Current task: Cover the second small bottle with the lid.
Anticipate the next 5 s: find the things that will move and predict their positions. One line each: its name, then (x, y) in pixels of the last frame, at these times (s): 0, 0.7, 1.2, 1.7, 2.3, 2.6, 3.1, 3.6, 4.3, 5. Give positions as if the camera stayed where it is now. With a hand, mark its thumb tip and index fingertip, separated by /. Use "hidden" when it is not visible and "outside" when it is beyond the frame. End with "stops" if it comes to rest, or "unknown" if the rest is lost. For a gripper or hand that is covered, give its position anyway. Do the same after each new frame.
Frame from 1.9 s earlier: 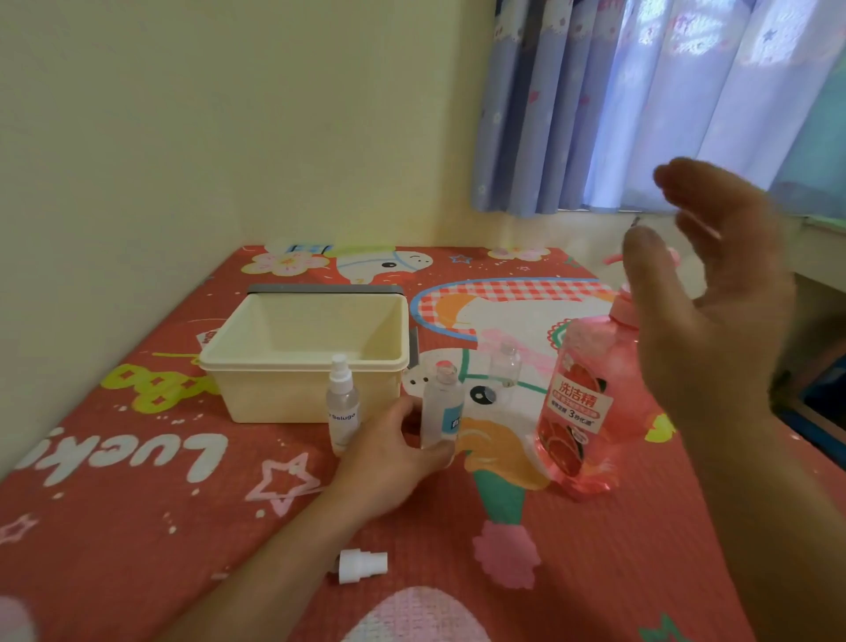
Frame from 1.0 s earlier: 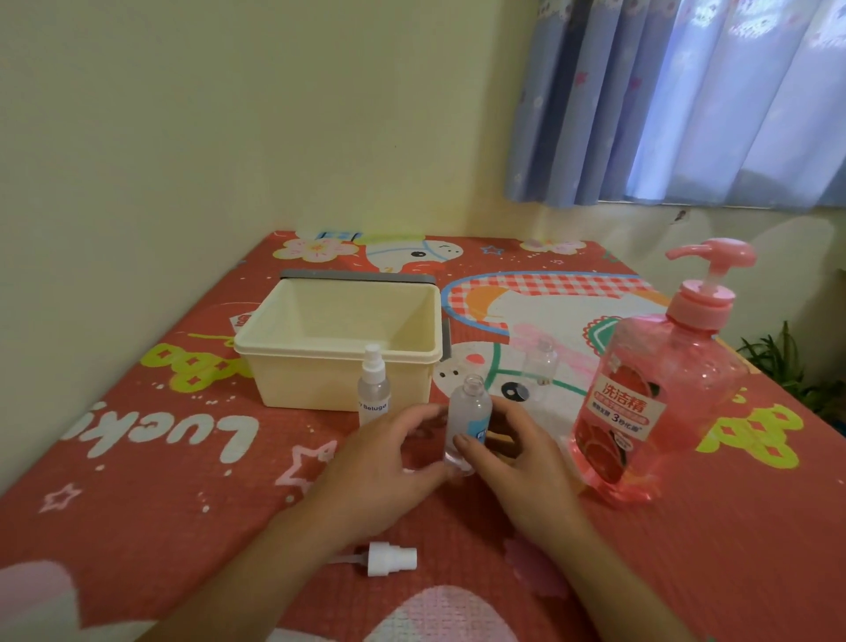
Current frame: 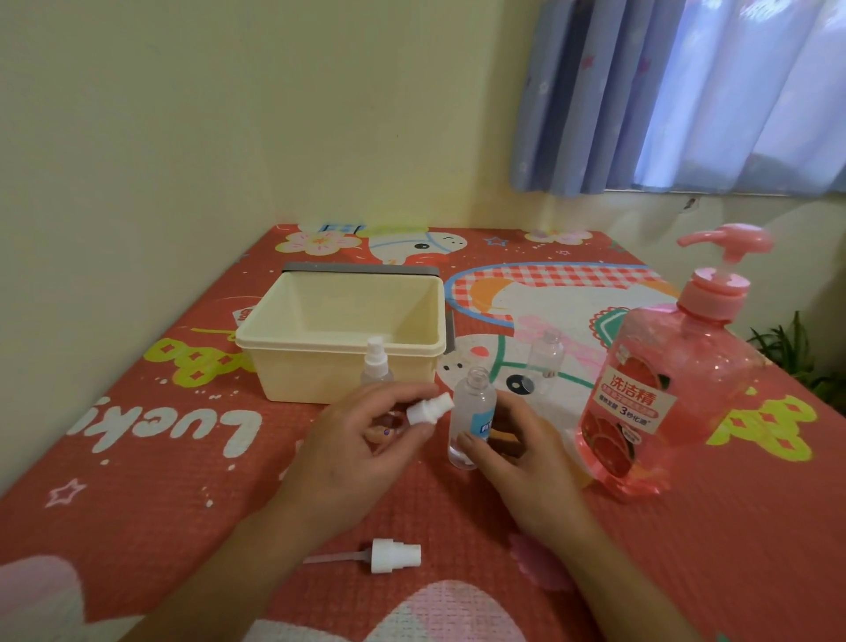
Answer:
white spray cap with tube: (427, 410) (433, 264) (442, 279) (456, 306) (485, 361) (488, 361) (485, 363) stops
left hand: (429, 424)/(441, 385) (435, 277)/(430, 243) (441, 292)/(433, 260) (455, 316)/(451, 288) (477, 378)/(484, 346) (487, 378)/(489, 347) (485, 374)/(492, 347) (488, 373)/(499, 356) (484, 372)/(496, 350) (503, 386)/(492, 363)

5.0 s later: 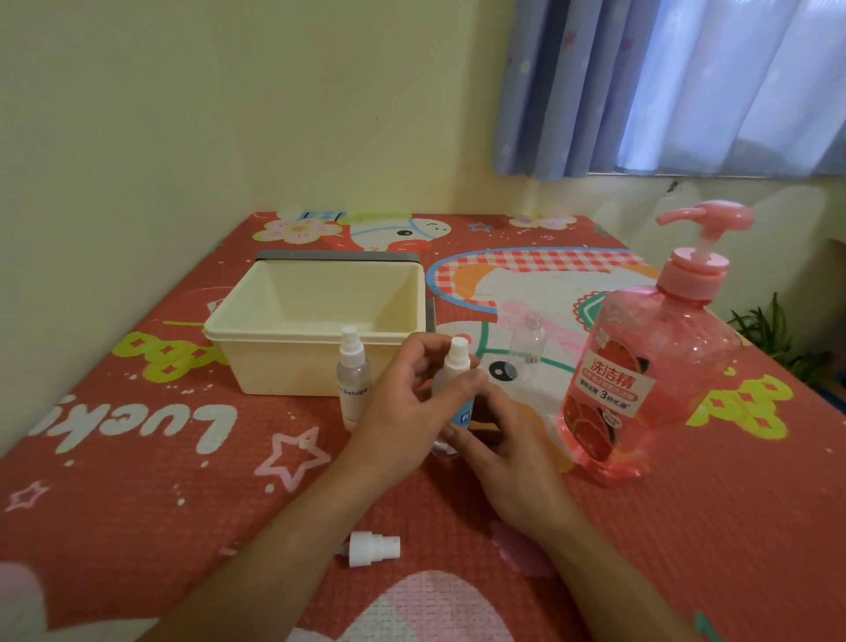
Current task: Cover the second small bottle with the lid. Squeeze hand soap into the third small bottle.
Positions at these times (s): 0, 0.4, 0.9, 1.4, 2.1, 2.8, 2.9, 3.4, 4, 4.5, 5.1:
small clear bottle with blue label: (459, 413) (459, 410) (456, 412) (428, 400) (436, 382) stops
white spray cap with tube: (457, 355) (459, 353) (456, 354) (436, 344) (417, 334) stops
small clear bottle with tiny sticker: (527, 344) (527, 344) (527, 344) (527, 344) (527, 344) (523, 338) (524, 335) (522, 357) (571, 351) (607, 300) (643, 244)
left hand: (481, 373)/(470, 350) (463, 366)/(468, 340) (461, 374)/(465, 334) (385, 379)/(394, 360) (385, 384)/(397, 368) (407, 395)/(422, 381) (411, 396)/(427, 378) (470, 404)/(475, 362) (577, 405)/(541, 351) (602, 348)/(576, 301) (610, 279)/(588, 244)
right hand: (443, 422)/(446, 380) (443, 424)/(444, 384) (441, 423)/(444, 384) (423, 416)/(432, 371) (435, 400)/(440, 359) (502, 333)/(545, 303) (509, 333)/(535, 306) (489, 354)/(509, 325) (555, 370)/(595, 288) (815, 117)/(720, 165) (699, 118)/(642, 192)

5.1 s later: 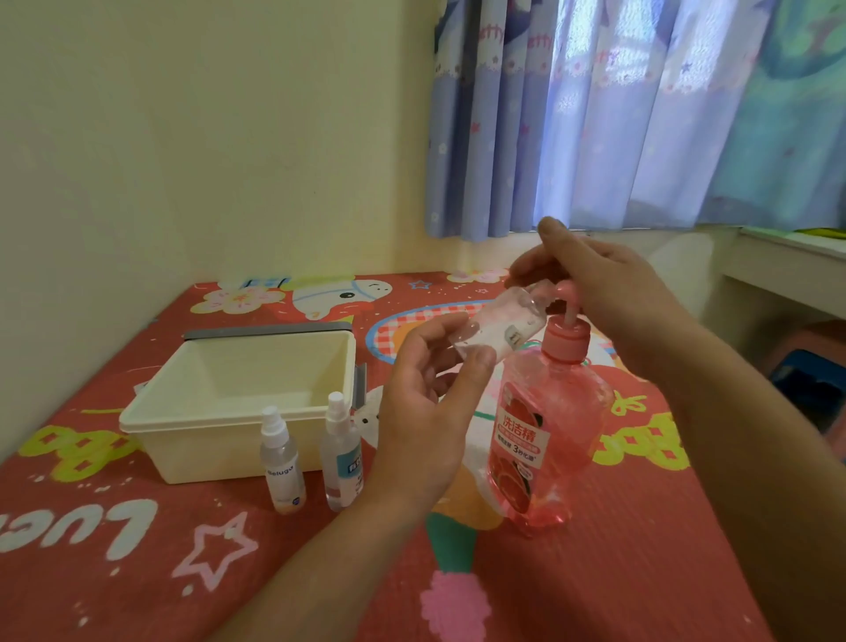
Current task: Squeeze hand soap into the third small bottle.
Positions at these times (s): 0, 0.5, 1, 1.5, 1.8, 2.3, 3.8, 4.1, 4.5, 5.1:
left hand: (490, 351)/(470, 321) (486, 362)/(474, 323) (500, 377)/(475, 324) (498, 378)/(474, 325) (502, 372)/(473, 327) (504, 370)/(477, 327) (502, 374)/(478, 325) stops
right hand: (542, 217)/(511, 273) (508, 251)/(503, 312) (513, 252)/(505, 311) (512, 244)/(503, 310) (520, 235)/(501, 303) (529, 245)/(504, 302) (534, 246)/(506, 291) (531, 247)/(501, 290) (536, 247)/(507, 292) (534, 248)/(504, 299)

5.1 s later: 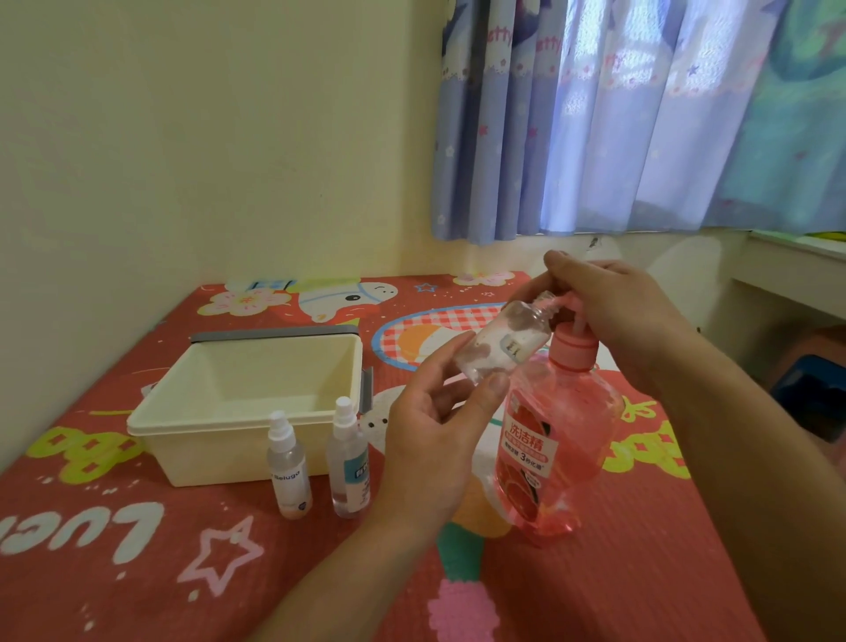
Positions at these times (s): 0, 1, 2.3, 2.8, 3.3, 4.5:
right hand: (545, 252)/(515, 303) (550, 260)/(523, 308) (559, 288)/(546, 311) (559, 284)/(540, 306) (558, 287)/(544, 309) (555, 280)/(533, 288)

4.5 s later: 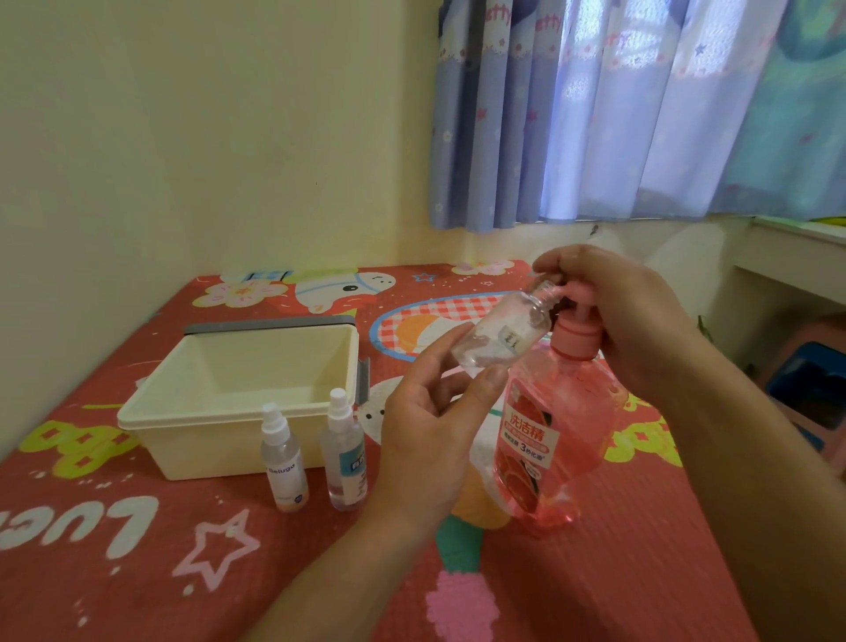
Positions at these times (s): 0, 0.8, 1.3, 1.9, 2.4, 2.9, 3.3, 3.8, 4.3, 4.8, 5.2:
left hand: (504, 377)/(480, 326) (509, 370)/(481, 322) (511, 367)/(481, 320) (509, 353)/(472, 318) (492, 346)/(476, 312) (492, 350)/(475, 311) (493, 351)/(476, 312) (494, 353)/(474, 313) (497, 359)/(477, 316) stops
right hand: (555, 266)/(532, 275) (567, 255)/(536, 327) (567, 254)/(539, 326) (562, 266)/(534, 333) (565, 254)/(537, 330) (561, 262)/(533, 325) (562, 266)/(527, 324) (562, 260)/(533, 328) stops

